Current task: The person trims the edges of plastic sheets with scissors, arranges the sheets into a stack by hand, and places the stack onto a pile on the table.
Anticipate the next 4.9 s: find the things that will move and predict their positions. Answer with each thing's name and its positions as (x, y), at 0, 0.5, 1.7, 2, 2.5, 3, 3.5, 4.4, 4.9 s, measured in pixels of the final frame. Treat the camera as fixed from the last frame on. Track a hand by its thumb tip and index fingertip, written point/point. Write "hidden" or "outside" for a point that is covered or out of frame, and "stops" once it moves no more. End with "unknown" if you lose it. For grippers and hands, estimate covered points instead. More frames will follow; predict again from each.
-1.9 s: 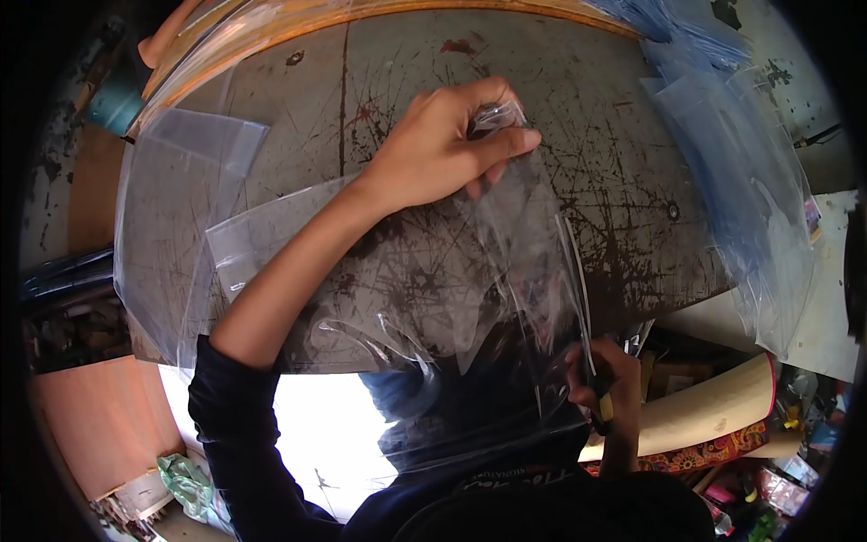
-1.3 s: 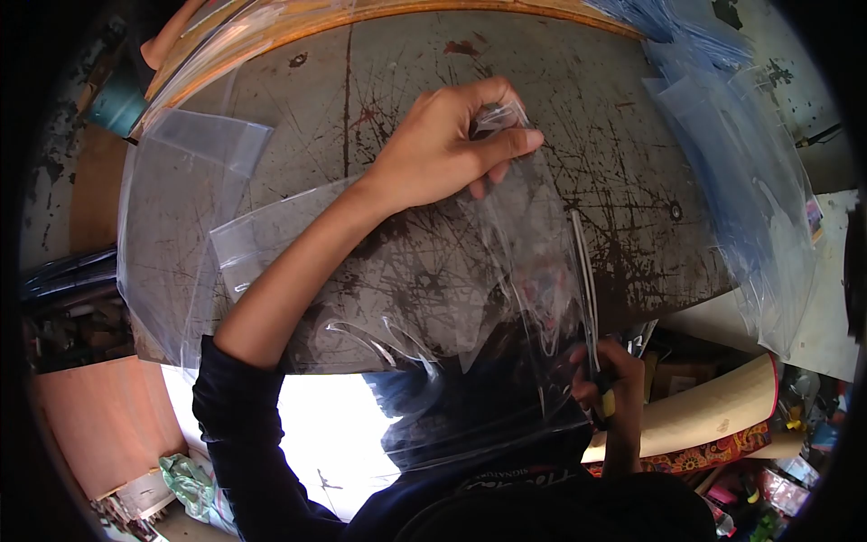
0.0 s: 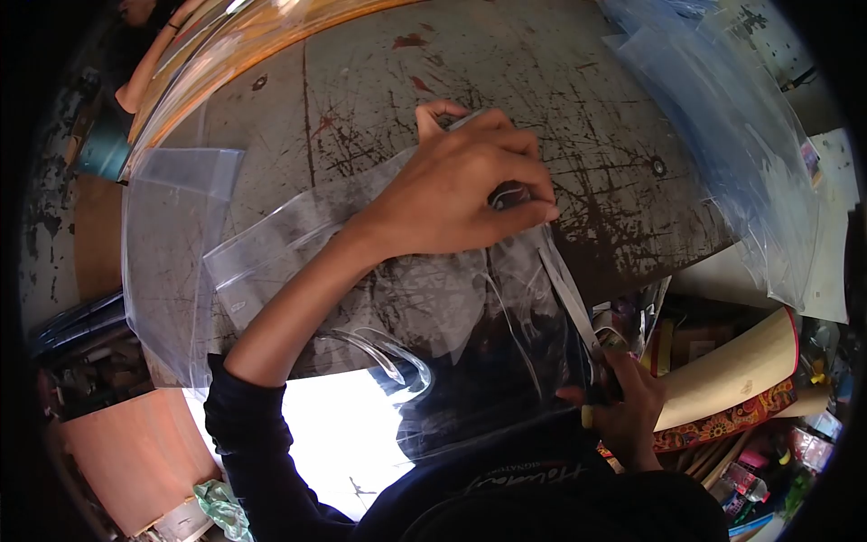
scissors with black and yellow handles: (589, 339) (583, 329) (583, 326) (583, 324) (582, 316) (585, 314) (582, 309) (617, 296) (596, 319)
clear plastic sheet: (413, 298) (412, 298) (420, 281) (417, 282) (415, 278) (410, 277) (413, 272) (410, 281) (421, 296)
left hand: (536, 217)/(527, 210) (535, 210)/(529, 202) (529, 192)/(532, 194) (520, 151)/(530, 131) (513, 167)/(523, 115) (513, 160)/(521, 110) (507, 159)/(522, 104) (513, 178)/(519, 153) (487, 116)/(478, 109)
right hand: (562, 396)/(598, 355) (550, 385)/(592, 346) (550, 370)/(592, 330) (553, 364)/(594, 327) (541, 363)/(588, 322) (551, 357)/(596, 317) (546, 352)/(591, 312) (571, 343)/(619, 308) (564, 363)/(584, 338)

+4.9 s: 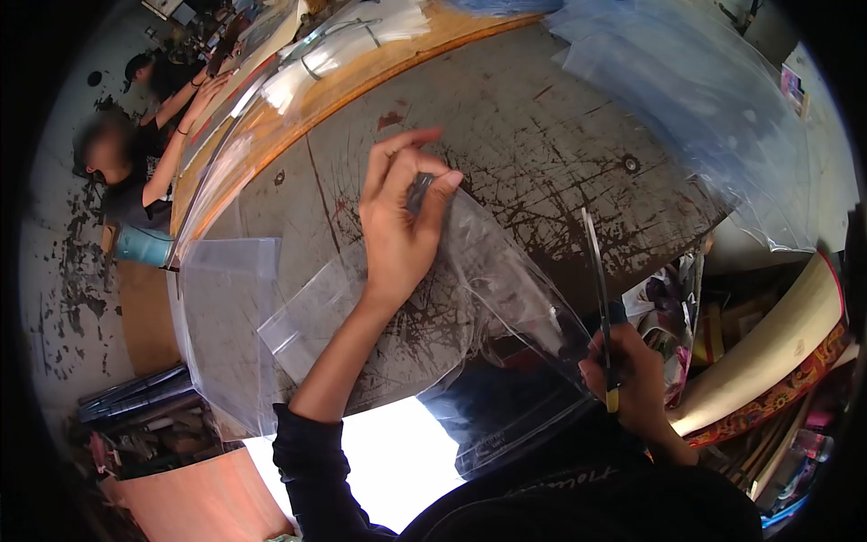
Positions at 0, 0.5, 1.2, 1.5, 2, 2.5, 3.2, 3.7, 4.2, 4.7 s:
scissors with black and yellow handles: (604, 322) (613, 318) (649, 313) (637, 303) (646, 267) (650, 277) (645, 313) (651, 311) (654, 312) (658, 310)
clear plastic sheet: (436, 332) (430, 303) (433, 319) (410, 327) (389, 302) (427, 302) (444, 291) stops
left hand: (454, 178)/(444, 175) (498, 317)/(515, 308) (482, 327)/(476, 348) (491, 336)/(514, 331) (568, 440)/(567, 394) (542, 379)/(568, 340) (546, 353)/(605, 293) (549, 352)/(601, 291) (553, 345)/(583, 296) (553, 352)/(599, 295)
right hand: (582, 369)/(597, 343) (594, 381)/(601, 343) (601, 365)/(622, 332) (597, 362)/(613, 328) (589, 310)/(614, 274) (625, 321)/(636, 290) (656, 368)/(641, 337) (643, 378)/(653, 327) (646, 375)/(658, 331) (649, 374)/(665, 328)

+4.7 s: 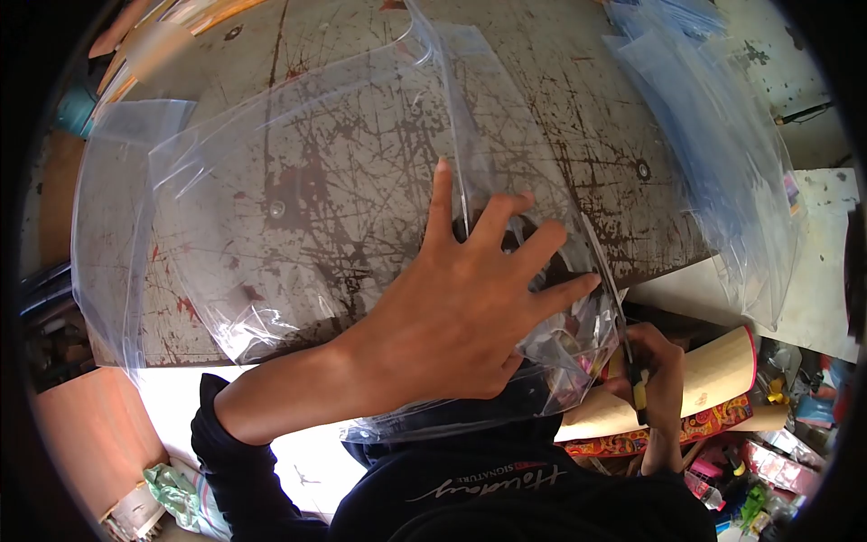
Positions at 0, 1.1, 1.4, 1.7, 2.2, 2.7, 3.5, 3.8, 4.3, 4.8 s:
scissors with black and yellow handles: (622, 325) (648, 286) (640, 242) (633, 236) (637, 267) (640, 289) (626, 211) (610, 179) stops
clear plastic sheet: (379, 230) (382, 223) (316, 233) (381, 241) (379, 229) (463, 198) (348, 197) (375, 205) hidden hidden
left hand: (502, 339)/(583, 291) (502, 324)/(575, 287) (472, 294)/(476, 267) (553, 237)/(561, 179) (249, 442)/(182, 388) (355, 398)/(354, 365) (215, 441)/(198, 389) (222, 509)/(187, 395) (176, 298)/(95, 251) (156, 304)/(160, 314)
right hand: (591, 388)/(615, 344) (620, 319)/(632, 297) (624, 290)/(631, 251) (609, 295)/(616, 251) (601, 305)/(620, 270) (622, 324)/(645, 289) (635, 252)/(666, 200) (645, 253)/(671, 188) unknown

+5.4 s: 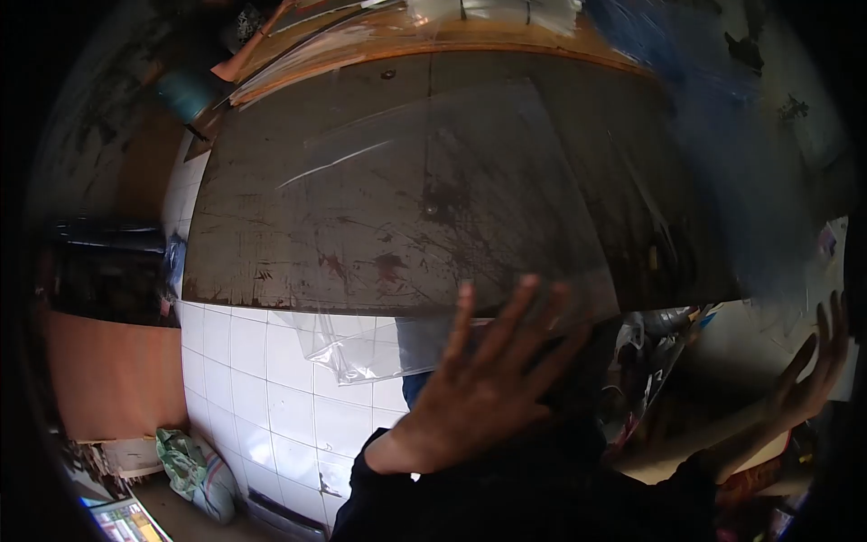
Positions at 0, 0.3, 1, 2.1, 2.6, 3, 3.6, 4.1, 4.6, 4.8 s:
clear plastic sheet: (433, 230) (453, 223) (473, 225) (478, 217) (479, 209) (476, 214) (526, 217) (530, 218) (490, 225) (410, 212)
left hand: (542, 400)/(587, 326) (409, 361)/(414, 303) (527, 290)/(526, 285) (583, 392)/(584, 293) (593, 369)/(580, 299) (338, 305)/(289, 271) (486, 355)/(446, 292) (509, 352)/(477, 305) (368, 339)/(349, 284) (250, 345)/(238, 312)
right hand: (818, 334)/(828, 301) (574, 338)/(574, 319) (564, 346)/(592, 310) (596, 319)/(595, 299) (588, 320)/(598, 297) (591, 316)/(596, 302) (611, 314)/(637, 277) (526, 353)/(533, 310) (638, 273)/(662, 237) (644, 262)/(676, 229)

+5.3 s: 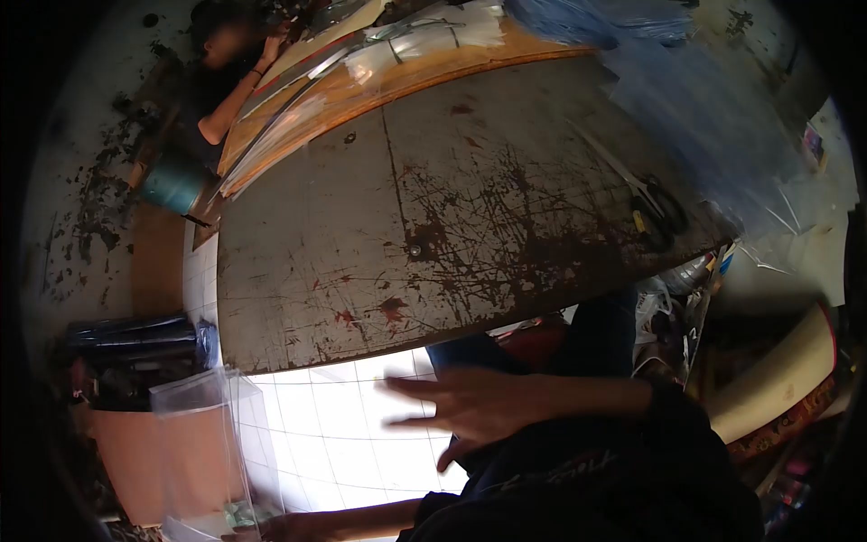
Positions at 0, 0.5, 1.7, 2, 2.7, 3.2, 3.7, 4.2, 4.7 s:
clear plastic sheet: (210, 454) (286, 478) (543, 210) (529, 208) (524, 209) (522, 210) (523, 210) (527, 202) (465, 208)
left hand: outside outside (306, 144)/(290, 134) (303, 151)/(295, 147) (285, 158)/(292, 148) (289, 160)/(289, 151) (203, 180)/(205, 154) (262, 89)/(266, 57) (477, 264)/(478, 205)
right hand: (423, 438)/(386, 360) (324, 180)/(350, 132) (617, 317)/(608, 298) (613, 305)/(602, 282) (601, 294)/(589, 278) (601, 293)/(590, 282) (596, 290)/(590, 287) (591, 294)/(587, 287) (562, 337)/(540, 302)

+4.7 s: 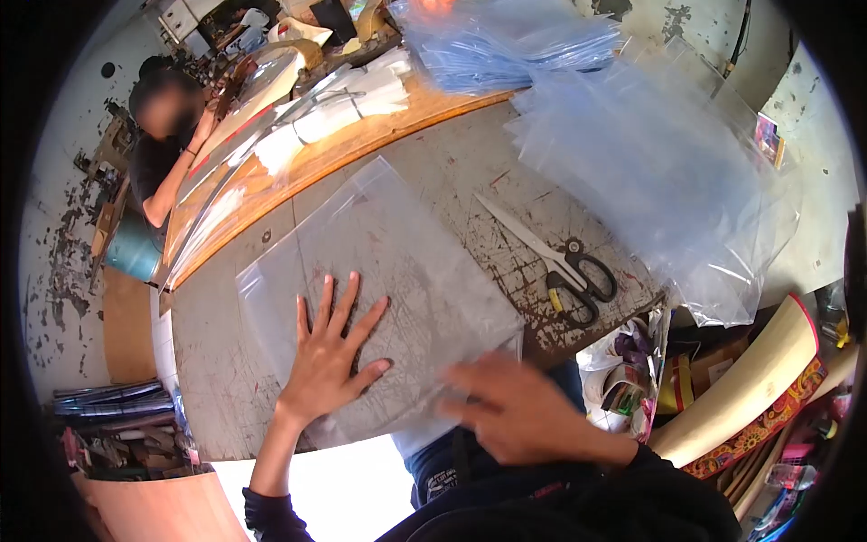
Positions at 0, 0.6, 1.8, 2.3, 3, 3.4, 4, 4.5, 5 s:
scissors with black and yellow handles: (557, 262) (581, 261) (228, 370) (232, 372) (233, 363) (228, 367) (215, 370) stops
clear plastic sheet: (379, 298) (411, 286) (411, 286) (411, 286) (411, 286) (411, 286) (411, 286) (411, 286) hidden
clear plastic sheet: hidden hidden hidden (665, 143) (663, 166) (648, 162) (455, 254) (413, 282) (390, 291)
clear plastic sheet: hidden hidden hidden hidden hidden hidden hidden (650, 167) (476, 263)
left hand: (388, 363)/(382, 306) (422, 335)/(429, 274) (228, 383)/(224, 371) (233, 386)/(225, 372) (229, 382)/(225, 375) (232, 387)/(223, 373) (239, 356)/(218, 343) (301, 302)/(275, 258) (308, 278)/(308, 252)
right hand: (473, 430)/(444, 403) (563, 294)/(601, 249) (717, 250)/(721, 204) (720, 215)/(724, 213) (748, 201)/(730, 206) (690, 279)/(703, 214) (360, 443)/(360, 404) (700, 311)/(710, 253) (361, 438)/(348, 398)

